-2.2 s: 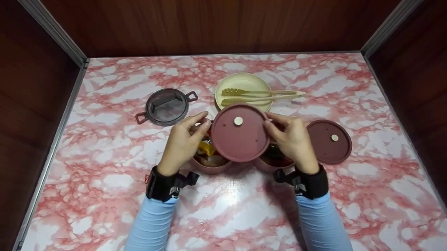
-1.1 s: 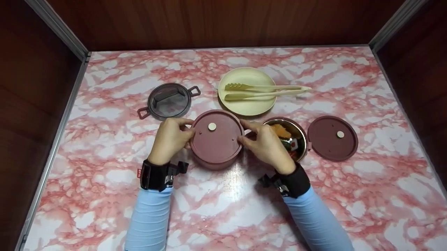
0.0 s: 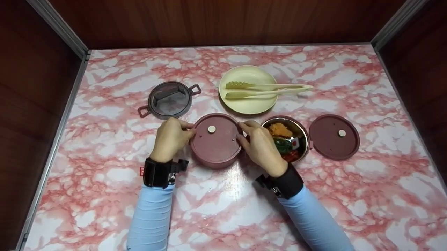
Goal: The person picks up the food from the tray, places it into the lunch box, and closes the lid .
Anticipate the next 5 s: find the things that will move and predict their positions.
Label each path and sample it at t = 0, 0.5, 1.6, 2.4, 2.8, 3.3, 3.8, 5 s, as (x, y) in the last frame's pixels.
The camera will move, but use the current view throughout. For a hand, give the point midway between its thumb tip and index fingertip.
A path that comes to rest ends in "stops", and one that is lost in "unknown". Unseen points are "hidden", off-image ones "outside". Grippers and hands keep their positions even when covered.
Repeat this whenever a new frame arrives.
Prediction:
left hand: (200, 126) (200, 119) (210, 135) (206, 133) (206, 133) (209, 133) (208, 133) (201, 136)
right hand: (241, 126) (241, 124) (229, 136) (238, 133) (240, 136) (228, 120) (228, 118) (235, 121)

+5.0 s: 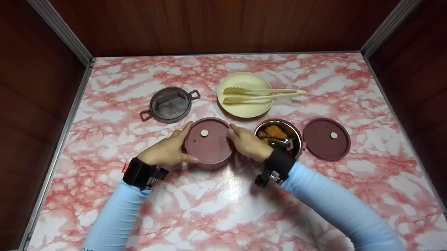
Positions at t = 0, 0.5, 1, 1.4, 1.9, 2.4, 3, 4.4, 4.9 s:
left hand: (200, 137) (195, 141) (192, 143) (191, 144) (193, 145) (193, 140) (195, 139) (242, 139) (258, 133)
right hand: (232, 123) (234, 123) (235, 127) (232, 131) (232, 136) (230, 131) (223, 134) (326, 109) (347, 126)

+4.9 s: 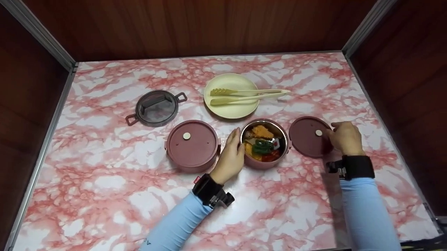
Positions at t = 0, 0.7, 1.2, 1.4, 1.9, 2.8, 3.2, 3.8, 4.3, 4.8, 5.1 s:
maroon round lid with cream valve: (312, 137) (319, 129) (303, 122) (283, 131) (261, 123) (266, 139) stops
left hand: (245, 134) (244, 133) (254, 118) (258, 115) (242, 110) (247, 132) (246, 133) (249, 131) (258, 139) (258, 138) (257, 134)
right hand: (331, 124) (345, 122) (324, 102) (299, 106) (291, 115) (285, 126) (283, 126) (282, 124) (275, 138) (278, 138) (285, 137)

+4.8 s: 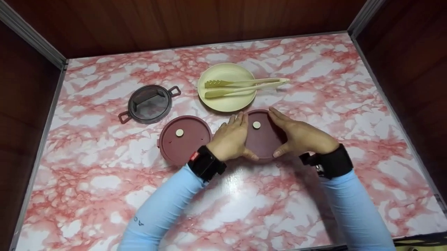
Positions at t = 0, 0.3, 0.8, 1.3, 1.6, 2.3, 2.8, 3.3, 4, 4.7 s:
maroon round lid with cream valve: (263, 135) (264, 135) (264, 135) (260, 134) (260, 135) (261, 134) (261, 134) (261, 132) (220, 119) (180, 130)
maroon round lunch box tier: (263, 146) (263, 146) (263, 146) (263, 146) (263, 146) (259, 148) (258, 147) (258, 146) (214, 135) (176, 143)
left hand: (254, 132) (253, 128) (253, 129) (255, 129) (255, 129) (240, 127) (239, 132) (238, 128) (191, 116) (155, 131)
right hand: (275, 131) (283, 129) (285, 130) (268, 132) (268, 132) (287, 128) (289, 132) (289, 131) (248, 127) (206, 132)

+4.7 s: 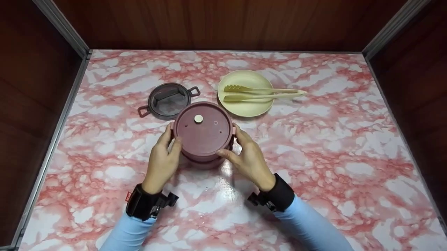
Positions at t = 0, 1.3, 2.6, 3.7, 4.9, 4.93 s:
right hand: (229, 134) (229, 127) (231, 123) (238, 134) (243, 130) (243, 128)

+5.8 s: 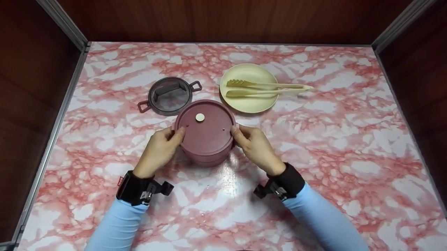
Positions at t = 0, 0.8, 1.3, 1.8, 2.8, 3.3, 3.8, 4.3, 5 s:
maroon round lid with cream valve: (205, 128) (206, 128) (228, 126) (241, 124) stops
maroon round lunch box tier: (207, 162) (208, 162) (227, 161) (238, 159) stops
maroon round lunch box tier: (205, 142) (207, 142) (228, 140) (240, 138) stops
smoky transparent lid with handle: (170, 96) (170, 96) (170, 96) (170, 96) (170, 96) (170, 96) (172, 96) (171, 98) (198, 86)
left hand: (186, 133) (187, 133) (210, 127) (222, 122) (225, 121) (188, 86) (171, 88) (170, 90) (195, 78)
right hand: (233, 129) (237, 129) (255, 118) (266, 120) stops

